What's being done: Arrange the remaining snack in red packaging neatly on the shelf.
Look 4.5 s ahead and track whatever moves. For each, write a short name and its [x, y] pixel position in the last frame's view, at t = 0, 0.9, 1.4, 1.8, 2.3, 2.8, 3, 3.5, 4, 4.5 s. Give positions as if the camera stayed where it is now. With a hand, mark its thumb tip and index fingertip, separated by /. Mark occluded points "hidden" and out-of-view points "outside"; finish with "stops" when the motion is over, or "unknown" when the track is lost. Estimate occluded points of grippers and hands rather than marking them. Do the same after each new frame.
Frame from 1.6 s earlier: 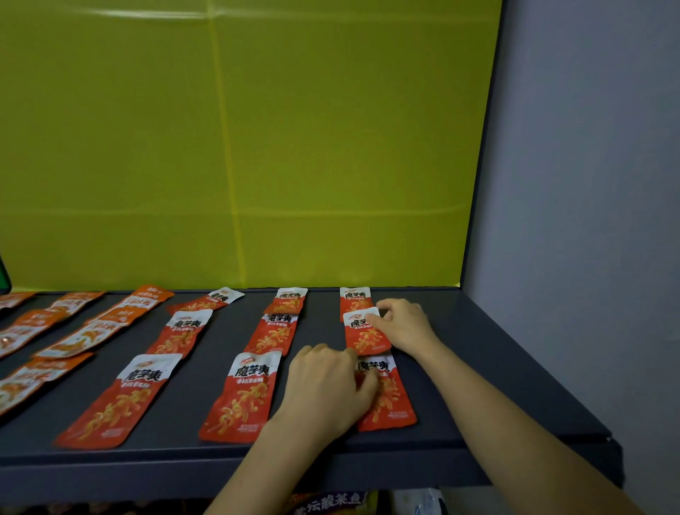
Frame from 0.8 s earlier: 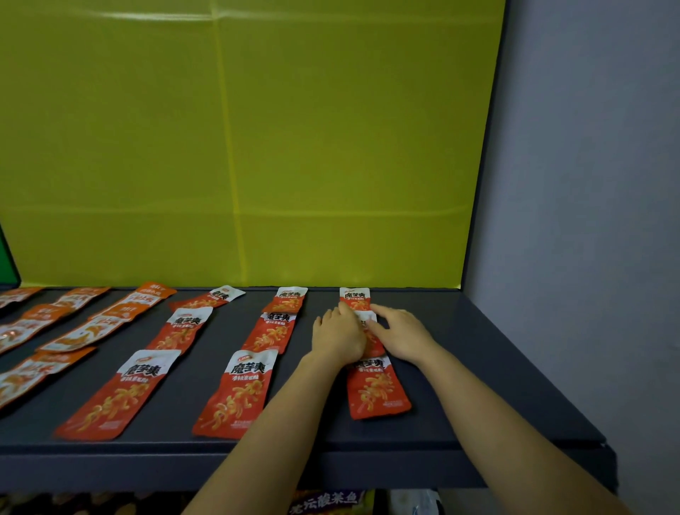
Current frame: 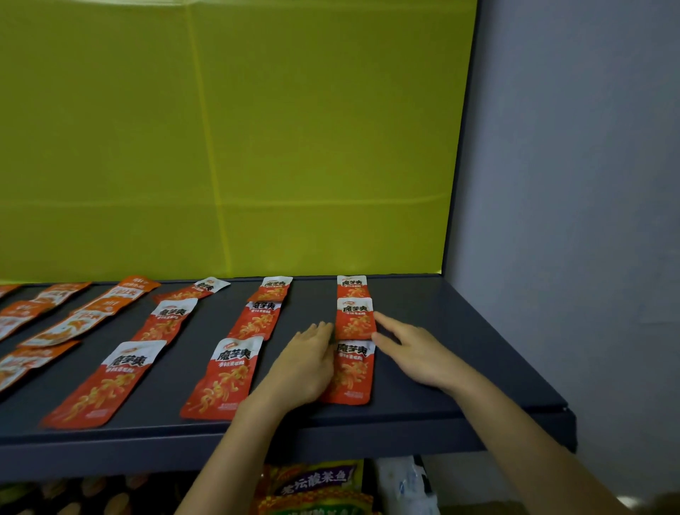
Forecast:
red konjac snack packet: [351, 372] [378, 367] stops
left hand: [333, 335]/[333, 323] [342, 326]/[333, 306] [231, 330]/[236, 319] [247, 335]/[247, 332] [243, 307]/[240, 311] [253, 308]/[255, 305] [254, 307]/[257, 303] [185, 273]/[193, 270] [157, 298]/[157, 293] [160, 295]/[161, 307]
right hand: [369, 329]/[362, 306] [378, 313]/[370, 298] [252, 329]/[262, 322] [252, 333]/[265, 312] [263, 309]/[274, 301] [267, 306]/[277, 295] [269, 306]/[281, 291] [227, 283]/[234, 269] [173, 311]/[197, 301] [180, 308]/[198, 301]

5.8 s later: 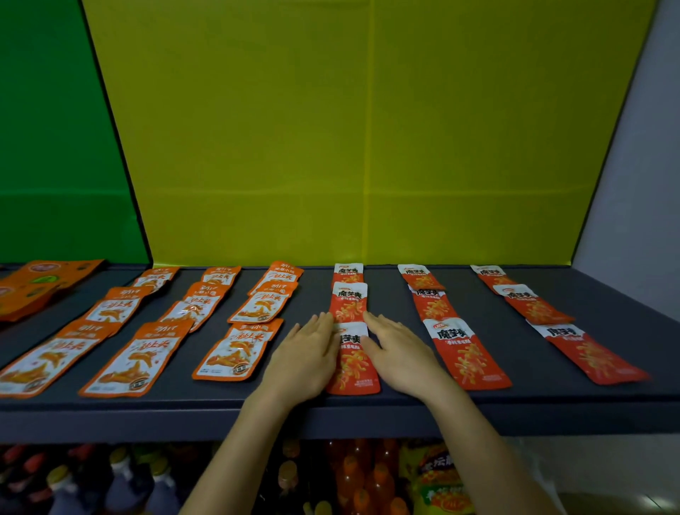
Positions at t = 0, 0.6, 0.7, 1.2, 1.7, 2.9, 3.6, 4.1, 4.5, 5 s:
left hand: [339, 329]/[335, 305] [343, 329]/[339, 320] [340, 326]/[337, 318] [237, 317]/[239, 318] [249, 323]/[250, 326] [248, 317]/[251, 326] [261, 298]/[252, 293] [256, 290]/[251, 287] [138, 315]/[150, 293] [145, 330]/[154, 323]
right hand: [361, 329]/[360, 299] [361, 331]/[360, 306] [361, 325]/[361, 302] [257, 311]/[271, 305] [260, 320]/[275, 306] [265, 327]/[285, 295] [275, 307]/[289, 294] [273, 298]/[285, 292] [185, 299]/[198, 293] [170, 330]/[193, 310]

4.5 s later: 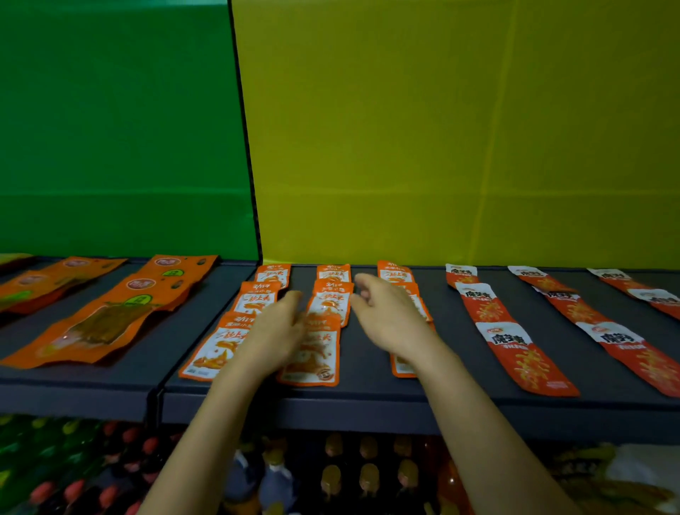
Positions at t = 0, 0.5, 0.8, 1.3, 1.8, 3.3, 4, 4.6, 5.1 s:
large orange spicy strip pouch: [109, 321] [109, 321] [109, 321] [109, 321] [109, 321] [109, 321] [109, 321] [125, 321] [133, 321]
left hand: [302, 308]/[302, 287] [309, 322]/[307, 316] [317, 323]/[311, 314] [316, 316]/[311, 305] [224, 313]/[232, 302] [249, 294]/[247, 285] [241, 285]/[244, 285] [98, 280]/[102, 272] [98, 298]/[107, 286]
right hand: [353, 293]/[353, 288] [331, 323]/[340, 304] [333, 321]/[341, 298] [333, 314]/[340, 291] [267, 311]/[269, 290] [255, 294]/[279, 279] [263, 288]/[280, 282] [147, 294]/[172, 294] [127, 306]/[155, 300]

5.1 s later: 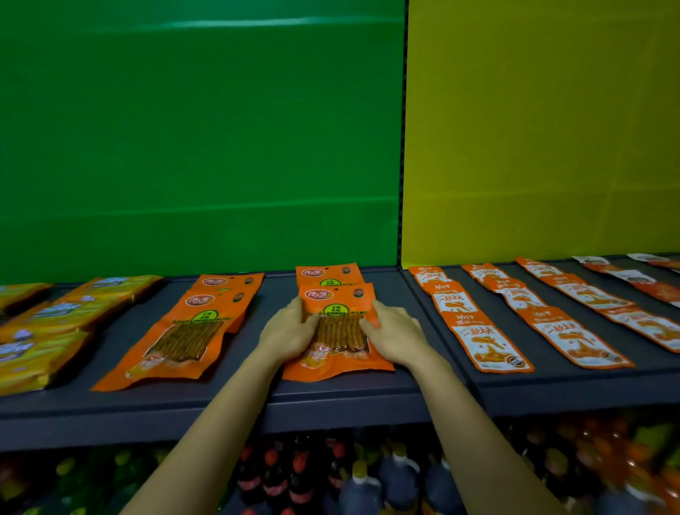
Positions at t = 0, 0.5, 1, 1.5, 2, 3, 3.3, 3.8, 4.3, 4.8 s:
large orange spicy strip pouch: [338, 330] [340, 334] [347, 336] [352, 333] [366, 329] stops
large orange spicy strip pouch: [183, 338] [183, 338] [183, 338] [183, 338] [201, 336] [228, 339] stops
yellow cheese wafer pack: [30, 361] [30, 361] [30, 361] [30, 361] [30, 361] [30, 361] [30, 361] [30, 361] [46, 361] [89, 361]
left hand: [319, 309]/[305, 298] [324, 312]/[305, 290] [332, 315]/[309, 293] [292, 285]/[285, 274] [172, 321]/[170, 321] [198, 326]/[194, 302] [188, 320]/[188, 303] [6, 314]/[13, 311] [7, 325]/[32, 306] [37, 324]/[57, 304]
right hand: [360, 314]/[365, 307] [361, 319]/[368, 305] [372, 316]/[375, 300] [363, 288]/[369, 265] [216, 319]/[237, 308] [247, 321]/[259, 308] [248, 309]/[263, 293] [92, 315]/[114, 295] [66, 328]/[75, 310] [90, 328]/[114, 307]

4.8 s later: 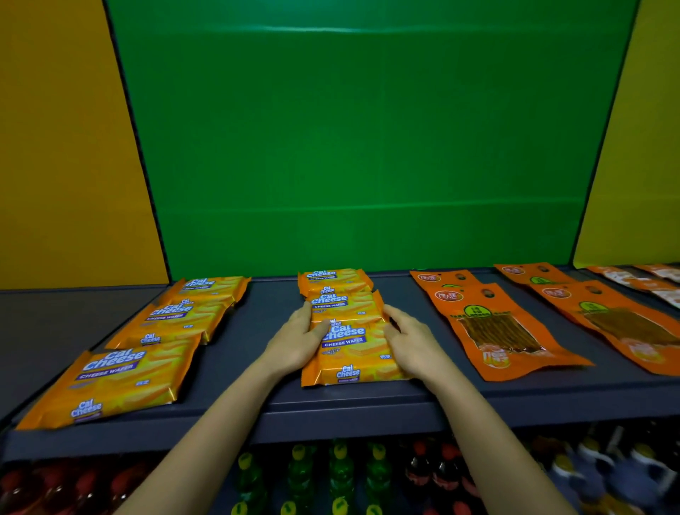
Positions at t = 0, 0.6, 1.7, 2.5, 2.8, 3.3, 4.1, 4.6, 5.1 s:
yellow cheese wafer pack: [119, 380] [119, 380] [119, 380] [119, 380] [119, 380] [160, 369] [186, 363] [187, 369] [187, 369]
yellow cheese wafer pack: [207, 289] [207, 289] [207, 289] [207, 289] [207, 289] [207, 289] [207, 289] [218, 283] [220, 284]
left hand: [331, 314]/[320, 295] [314, 285]/[309, 280] [336, 311]/[317, 294] [196, 278]/[194, 277] [99, 318]/[102, 313] [105, 357]/[115, 323] [128, 325]/[129, 304] [168, 286]/[164, 283] [175, 288]/[180, 283]
right hand: [385, 318]/[381, 298] [361, 280]/[361, 273] [372, 305]/[371, 291] [297, 291]/[305, 268] [203, 326]/[227, 300] [150, 355]/[176, 319] [187, 323]/[219, 305] [222, 285]/[247, 274] [230, 289]/[245, 280]

